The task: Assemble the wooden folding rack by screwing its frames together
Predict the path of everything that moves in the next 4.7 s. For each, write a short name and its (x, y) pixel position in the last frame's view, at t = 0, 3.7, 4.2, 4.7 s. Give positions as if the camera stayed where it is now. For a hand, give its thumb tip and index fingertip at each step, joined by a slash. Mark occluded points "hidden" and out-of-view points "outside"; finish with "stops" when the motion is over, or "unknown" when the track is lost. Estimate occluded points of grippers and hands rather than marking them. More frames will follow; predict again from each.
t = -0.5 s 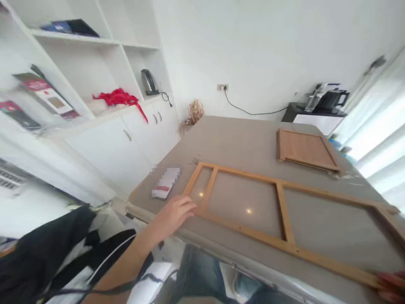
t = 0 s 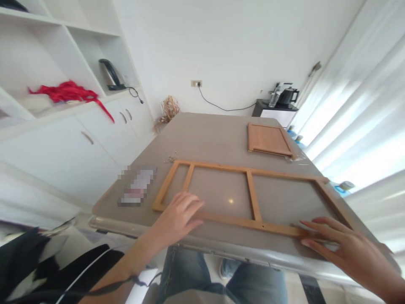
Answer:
left hand: (200, 220)/(203, 205) (175, 211)/(177, 207) (180, 209)/(178, 203) (205, 212)/(206, 207)

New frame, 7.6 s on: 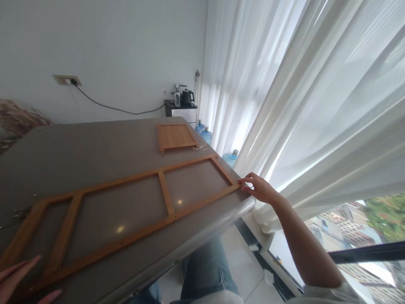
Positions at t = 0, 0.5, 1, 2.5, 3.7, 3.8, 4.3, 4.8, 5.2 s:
wooden ladder-style side frame: (166, 194) (166, 194) (166, 194) (166, 193) (166, 196) (166, 196) (163, 185) (166, 172) (163, 172)
wooden ladder-style side frame: hidden hidden hidden (163, 196) (164, 199) (162, 201) (149, 193) (155, 177) (154, 176)

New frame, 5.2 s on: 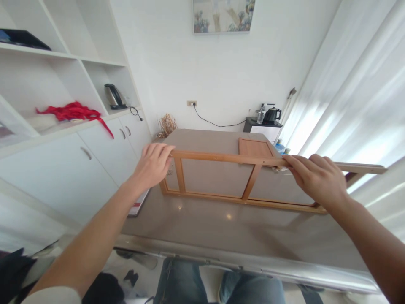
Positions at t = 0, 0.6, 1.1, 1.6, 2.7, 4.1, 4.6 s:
wooden ladder-style side frame: (251, 181) (248, 176) (248, 203) (250, 210) (248, 208) (249, 213) (249, 213)
wooden ladder-style side frame: (251, 181) (250, 176) (247, 201) (248, 207) (251, 202) (248, 180) (243, 185)
left hand: (170, 159)/(174, 150) (183, 197)/(182, 191) (173, 219)/(173, 217) (176, 226)/(175, 226) (175, 226)/(175, 218) (191, 233)/(191, 224) (191, 232)/(193, 224)
right hand: (291, 166)/(286, 157) (280, 156)/(275, 152) (261, 178)/(261, 178) (261, 185)/(259, 184) (283, 240)/(283, 240) (266, 206)/(274, 210) (259, 211)/(268, 215)

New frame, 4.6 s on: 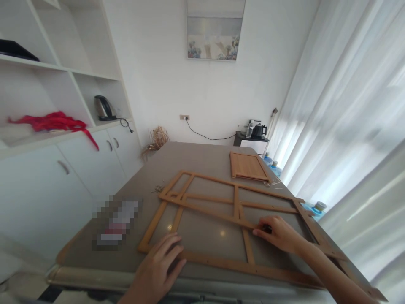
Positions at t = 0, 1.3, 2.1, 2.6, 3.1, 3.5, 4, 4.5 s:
wooden ladder-style side frame: (237, 203) (230, 191) (189, 158) (187, 159) (186, 160) stops
right hand: (253, 230)/(262, 234) (231, 194)/(244, 205) (180, 156)/(184, 153) unknown

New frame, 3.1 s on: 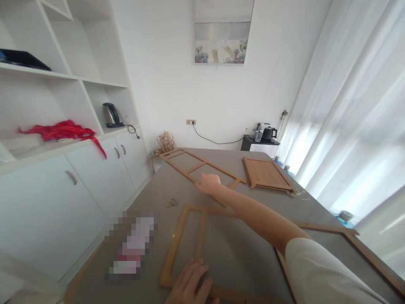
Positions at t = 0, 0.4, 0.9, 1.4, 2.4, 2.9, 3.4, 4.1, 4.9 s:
wooden ladder-style side frame: (278, 258) (278, 258) (278, 258) (278, 258) (278, 258) (278, 258) (278, 258) (278, 258) (224, 248)
wooden shelf panel: (266, 174) (266, 174) (266, 174) (266, 174) (269, 176) (329, 179) (285, 233) (287, 291) (326, 278)
left hand: (209, 289)/(209, 282) (214, 298)/(210, 284) (217, 301)/(211, 295) (215, 292)/(204, 285) unknown

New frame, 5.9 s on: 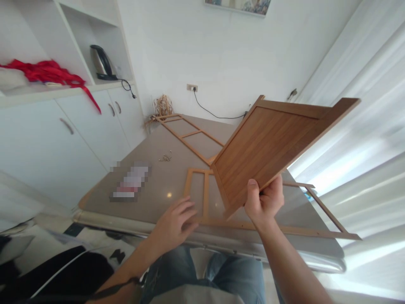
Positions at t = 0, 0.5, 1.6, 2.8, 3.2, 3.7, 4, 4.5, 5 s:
wooden ladder-style side frame: (259, 207) (274, 207) (260, 189) (263, 185) (262, 185) (265, 183) (268, 184) (269, 180) (273, 180)
wooden shelf panel: (269, 150) (254, 155) (210, 140) (191, 161) (196, 157) (196, 159) (198, 154) (207, 158) (206, 163)
left hand: (195, 223)/(199, 213) (202, 229)/(201, 225) (215, 204)/(207, 197) (192, 192)/(191, 190) (192, 197)/(189, 195) (206, 175)/(204, 148) (214, 179)/(217, 171) (219, 179)/(219, 173) (221, 178)/(218, 174)
right hand: (250, 180)/(258, 174) (240, 182)/(248, 172) (211, 125)/(213, 129) (180, 141)/(184, 140) (186, 143)/(190, 141) (186, 148)/(190, 145) (186, 148)/(193, 150) (261, 167)/(262, 183) (205, 210)/(207, 209)

